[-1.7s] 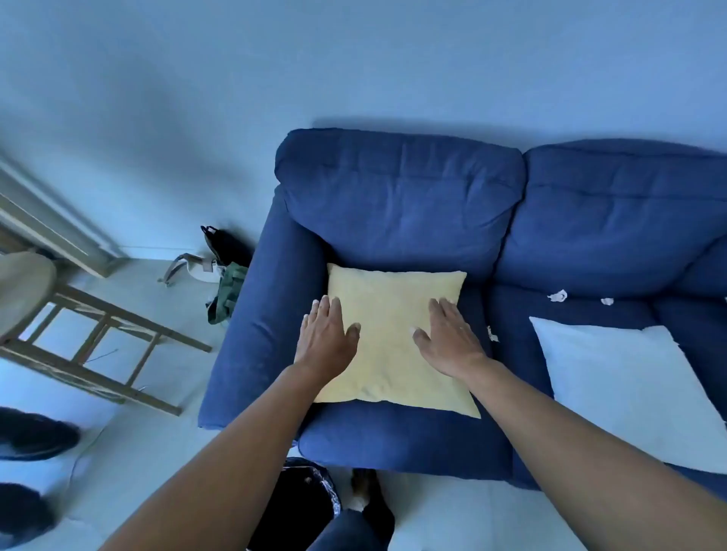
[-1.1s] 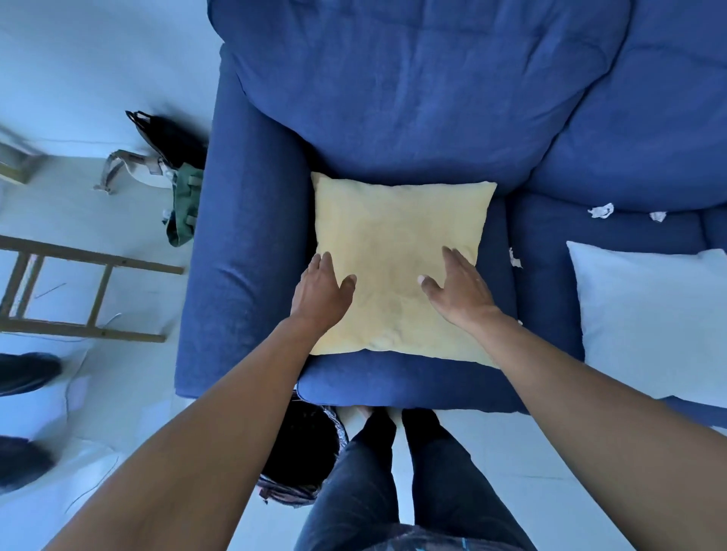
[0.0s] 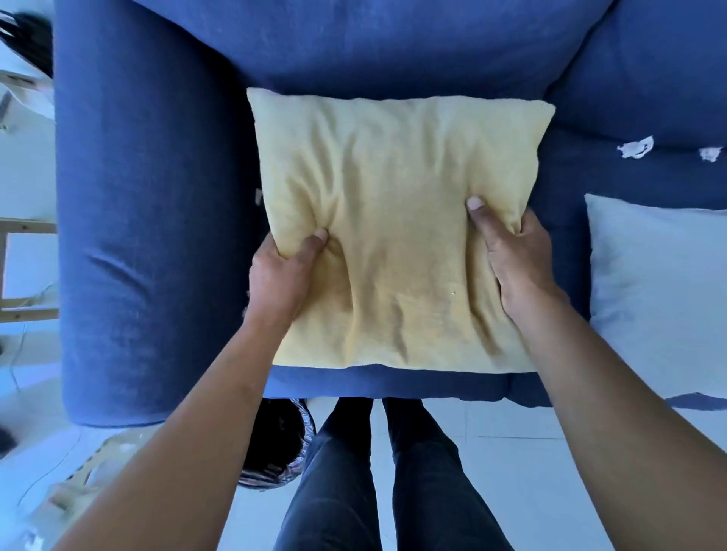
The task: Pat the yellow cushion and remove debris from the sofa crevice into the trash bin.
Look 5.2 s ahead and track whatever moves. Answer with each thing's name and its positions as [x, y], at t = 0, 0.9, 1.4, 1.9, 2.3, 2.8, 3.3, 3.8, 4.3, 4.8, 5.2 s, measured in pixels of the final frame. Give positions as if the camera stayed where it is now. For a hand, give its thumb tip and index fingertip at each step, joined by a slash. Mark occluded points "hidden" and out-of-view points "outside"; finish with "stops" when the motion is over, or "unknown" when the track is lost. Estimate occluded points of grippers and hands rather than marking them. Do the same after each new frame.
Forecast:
yellow cushion: [400, 233] [422, 242] stops
crumpled white paper scrap: hidden [248, 304] [248, 304] [258, 297] [266, 294] [267, 298] [259, 438] [258, 508] [240, 483] hidden hidden
crumpled white paper scrap: [258, 197] [258, 197] [258, 197] [258, 197] [260, 201] [270, 233] [266, 372] [247, 455] hidden hidden hidden
left hand: [325, 232]/[313, 232] [262, 320]/[262, 334] [249, 293]/[251, 303] [246, 297]/[257, 301] [256, 294]/[255, 289] [261, 304]/[262, 297] [255, 444]/[250, 432] [252, 521]/[251, 511] [241, 508]/[235, 503] [194, 527]/[181, 511] [265, 405]/[251, 379]
right hand: [476, 207]/[489, 202] [332, 229]/[333, 204] [261, 248]/[257, 231] [264, 219]/[265, 194] [264, 207]/[259, 196] [269, 233]/[281, 238] [276, 368]/[284, 363] [248, 458]/[247, 455] [247, 447]/[240, 440] [226, 454]/[211, 427] [364, 350]/[359, 310]

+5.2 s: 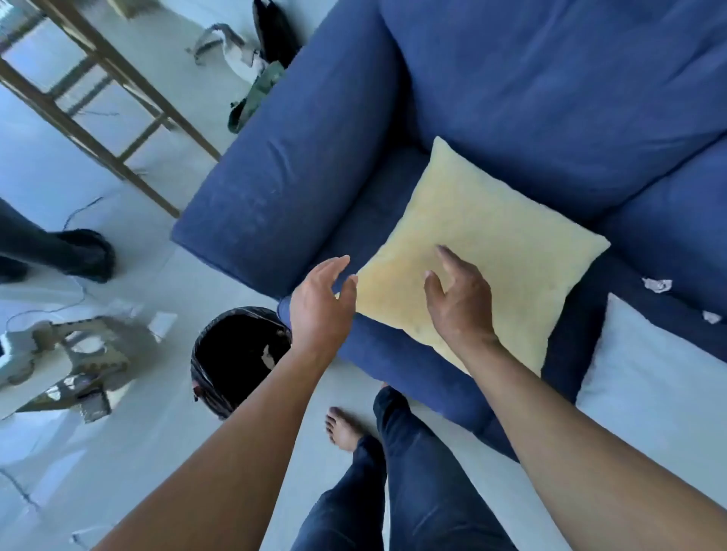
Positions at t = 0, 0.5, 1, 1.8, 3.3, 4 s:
yellow cushion: [483, 256] [483, 256] [484, 264] [445, 278] [437, 274] [437, 274]
crumpled white paper scrap: hidden hidden hidden [475, 152] [451, 171] [475, 155]
crumpled white paper scrap: hidden hidden hidden [531, 179] [505, 191] [532, 176]
left hand: [356, 272]/[351, 254] [473, 226]/[465, 207] [472, 211]/[425, 204] [427, 222]/[396, 202] [448, 169]/[448, 169] [464, 161]/[470, 159]
right hand: [437, 273]/[445, 248] [532, 257]/[551, 238] [549, 242]/[565, 269] [509, 257]/[532, 271] [505, 198]/[502, 198] [528, 193]/[522, 183]

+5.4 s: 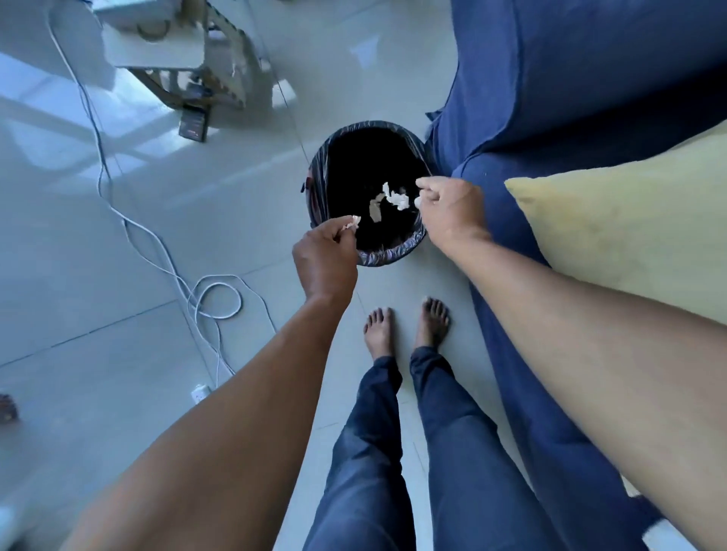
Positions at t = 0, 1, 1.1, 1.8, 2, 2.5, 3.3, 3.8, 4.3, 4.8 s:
small white paper scrap: hidden hidden hidden outside outside [715, 443] [685, 425] [708, 437] outside outside
left hand: [347, 227]/[358, 219] [565, 236]/[560, 200] [648, 256]/[643, 210] outside outside [675, 429]/[689, 420] [674, 416]/[670, 414] [689, 426]/[699, 431] outside outside
right hand: [430, 198]/[423, 192] [654, 269]/[679, 232] outside outside outside outside outside outside outside outside

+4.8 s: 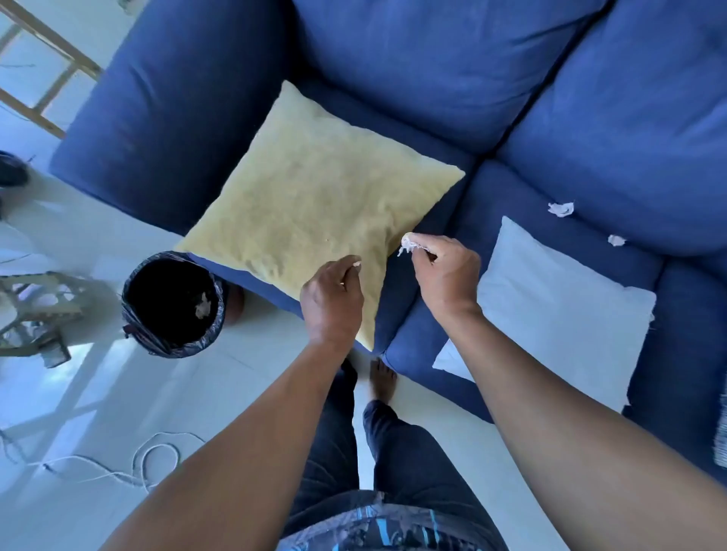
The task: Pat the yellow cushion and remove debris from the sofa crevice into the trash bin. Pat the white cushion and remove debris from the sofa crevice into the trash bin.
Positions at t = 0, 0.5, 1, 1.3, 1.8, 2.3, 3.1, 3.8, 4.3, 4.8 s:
small white paper scrap: [357, 265] [181, 334] [59, 367] [99, 348] [133, 322] hidden hidden hidden hidden hidden
crumpled white paper scrap: [408, 243] [238, 277] [118, 310] [127, 298] hidden hidden hidden hidden hidden hidden
left hand: [344, 273]/[355, 267] [181, 338]/[191, 329] [60, 370]/[68, 359] [101, 351]/[107, 343] [137, 331]/[135, 327] [95, 325]/[86, 311] [121, 331]/[99, 277] [461, 429]/[465, 361] [646, 437]/[670, 376] [666, 318]/[679, 268]
right hand: [416, 250]/[401, 240] [246, 280]/[235, 277] [118, 311]/[110, 309] [129, 298]/[125, 296] [159, 291]/[153, 286] [125, 287]/[117, 270] [196, 320]/[212, 271] [529, 459]/[589, 428] [716, 476]/outside outside

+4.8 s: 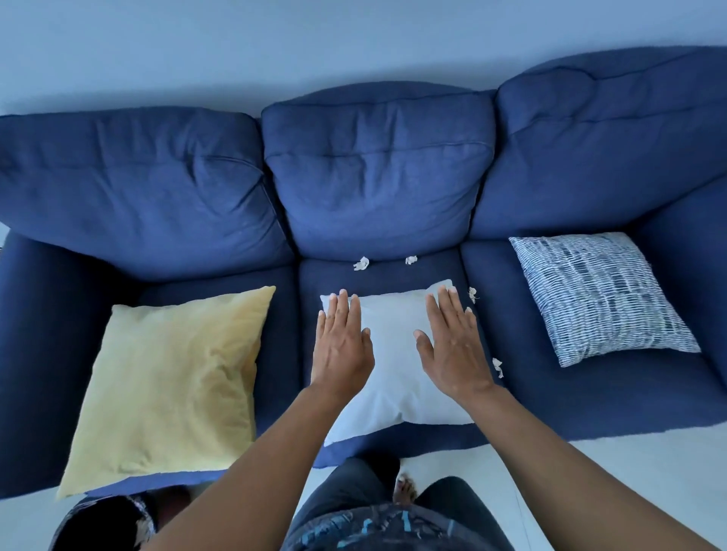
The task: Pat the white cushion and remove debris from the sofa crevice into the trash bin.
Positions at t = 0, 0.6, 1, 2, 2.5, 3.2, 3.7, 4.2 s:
crumpled white paper scrap: [361, 264] [361, 264] [361, 264] [367, 270] [360, 272] [290, 356] outside outside
crumpled white paper scrap: [411, 260] [411, 260] [411, 260] [405, 265] [410, 268] [347, 318] [185, 466] outside
left hand: [360, 325]/[350, 293] [361, 282]/[349, 265] [364, 269]/[356, 272] [360, 270]/[366, 269] [358, 270]/[363, 270] [281, 363]/[287, 361] outside outside
right hand: [422, 330]/[430, 295] [401, 282]/[405, 257] [398, 275]/[403, 256] [411, 268]/[406, 267] [416, 269]/[405, 267] [347, 321]/[333, 320] [181, 463]/[173, 463] outside

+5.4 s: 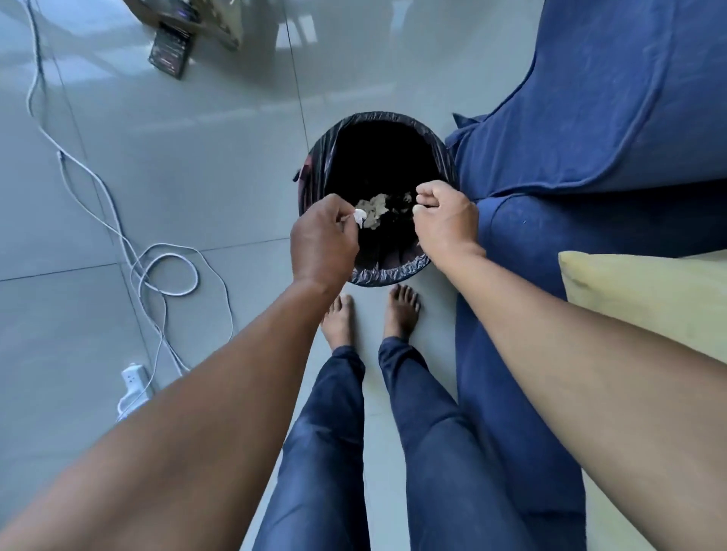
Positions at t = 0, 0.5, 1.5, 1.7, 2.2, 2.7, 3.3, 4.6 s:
left hand: [348, 221]/[356, 214] [371, 220]/[371, 179] unknown
right hand: [424, 212]/[416, 196] [479, 226]/[482, 190] unknown

